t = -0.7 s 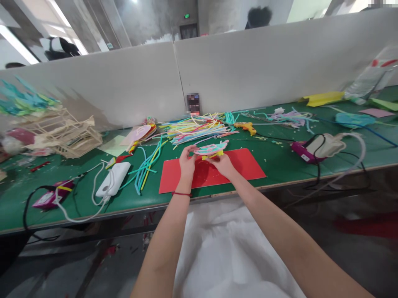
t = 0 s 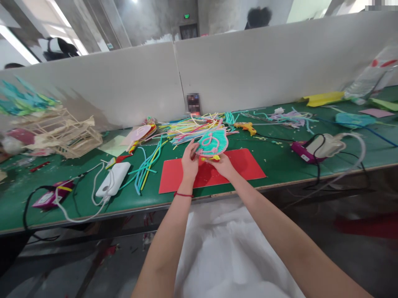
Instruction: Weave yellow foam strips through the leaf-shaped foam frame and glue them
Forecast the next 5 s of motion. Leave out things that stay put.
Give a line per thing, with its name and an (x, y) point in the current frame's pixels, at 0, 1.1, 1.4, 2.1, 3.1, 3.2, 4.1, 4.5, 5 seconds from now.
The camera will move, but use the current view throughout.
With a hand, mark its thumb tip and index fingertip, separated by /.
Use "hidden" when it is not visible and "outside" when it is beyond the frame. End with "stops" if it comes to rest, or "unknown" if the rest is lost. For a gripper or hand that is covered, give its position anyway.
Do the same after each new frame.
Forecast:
leaf-shaped woven fan with pink handle: (212, 143) (211, 139) (198, 138) (200, 139) (213, 166) (213, 166) (213, 170) stops
yellow strip with flower-shaped ends: (211, 158) (210, 159) (209, 159) (237, 138) (227, 148) (226, 149) (226, 153) (227, 153) (228, 147)
left hand: (200, 153)/(199, 145) (200, 153)/(197, 150) (191, 150)/(187, 150) (186, 151)/(184, 151) (194, 159)/(195, 152) (195, 160)/(197, 153) (195, 162)/(197, 155) (193, 162)/(199, 160) (195, 162)/(200, 160)
right hand: (205, 160)/(205, 154) (205, 161)/(206, 161) (205, 162)/(206, 162) (226, 142)/(227, 143) (221, 152)/(222, 152) (221, 153)/(221, 154) (222, 158)/(221, 157) (222, 158)/(221, 157) (221, 149)/(222, 150)

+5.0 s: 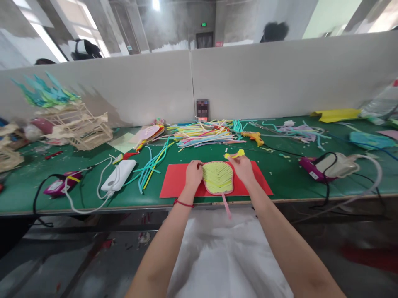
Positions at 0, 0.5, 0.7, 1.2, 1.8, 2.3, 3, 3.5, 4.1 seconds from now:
yellow strip with flower-shaped ends: (234, 155) (220, 157) (220, 157) (221, 157) (220, 157) (243, 151) (223, 156) (215, 162) (214, 159)
left hand: (199, 166)/(204, 165) (193, 162)/(196, 159) (195, 163)/(197, 163) (201, 163)/(203, 159) (201, 161)/(201, 157) (197, 162)/(199, 157) (199, 162)/(202, 161) (208, 166)/(211, 161) (208, 166)/(210, 163)
right hand: (227, 156)/(228, 157) (214, 158)/(217, 160) (213, 159)/(217, 160) (213, 159)/(217, 160) (213, 159)/(217, 159) (237, 148)/(238, 150) (217, 159)/(219, 159) (213, 163)/(213, 163) (213, 165)/(212, 161)

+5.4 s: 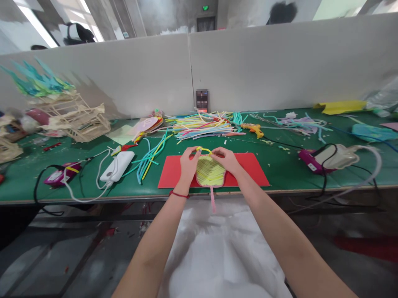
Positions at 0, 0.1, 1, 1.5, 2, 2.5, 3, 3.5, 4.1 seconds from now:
right hand: (211, 156)/(211, 154) (212, 154)/(213, 152) (217, 148)/(215, 149) (213, 153)/(214, 153) (215, 151)/(216, 154) (214, 152)/(216, 152) (215, 152)/(216, 149) stops

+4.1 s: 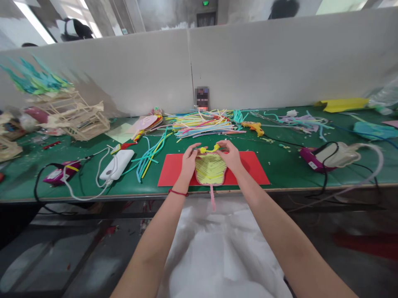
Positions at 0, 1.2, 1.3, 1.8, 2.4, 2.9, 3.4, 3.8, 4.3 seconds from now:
left hand: (198, 150)/(201, 145) (198, 148)/(200, 148) (199, 148)/(200, 149) (202, 150)/(203, 152) (202, 150)/(204, 153) (203, 151)/(204, 153) (199, 151)/(200, 156) (202, 153)/(203, 156) (195, 153)/(196, 158)
right hand: (216, 151)/(217, 144) (217, 147)/(217, 153) (216, 147)/(217, 153) (215, 149)/(216, 154) (214, 149)/(217, 157) (212, 152)/(215, 159) (213, 151)/(214, 154) (216, 147)/(218, 150) (213, 152)/(215, 154)

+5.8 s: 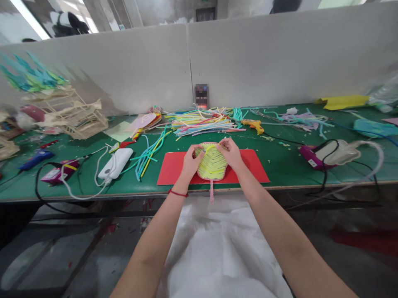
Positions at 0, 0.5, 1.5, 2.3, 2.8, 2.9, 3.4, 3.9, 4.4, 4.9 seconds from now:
left hand: (203, 153)/(203, 149) (200, 150)/(199, 151) (196, 149)/(196, 151) (181, 149)/(173, 142) (203, 152)/(202, 152) (203, 153)/(202, 153) (199, 150)/(198, 153) (199, 151)/(198, 152) (200, 151)/(199, 151) (203, 151)/(201, 153)
right hand: (216, 146)/(220, 145) (214, 149)/(219, 148) (211, 153)/(213, 148) (215, 147)/(218, 144) (217, 146)/(220, 143) (217, 146)/(220, 144) (218, 144)/(218, 144) (214, 150)/(216, 145) (216, 147)/(219, 145) (217, 146)/(219, 146)

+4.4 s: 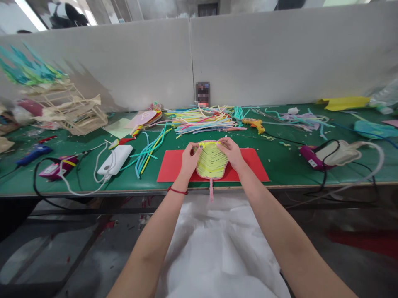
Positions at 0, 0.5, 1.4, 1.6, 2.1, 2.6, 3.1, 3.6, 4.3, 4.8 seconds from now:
left hand: (201, 149)/(200, 149) (203, 149)/(201, 151) (200, 151)/(199, 148) (201, 152)/(200, 149) (198, 148)/(199, 144) (205, 153)/(207, 150) stops
right hand: (217, 145)/(219, 143) (218, 144)/(220, 144) (218, 145)/(220, 146) (218, 145)/(219, 145) (216, 146)/(216, 148) stops

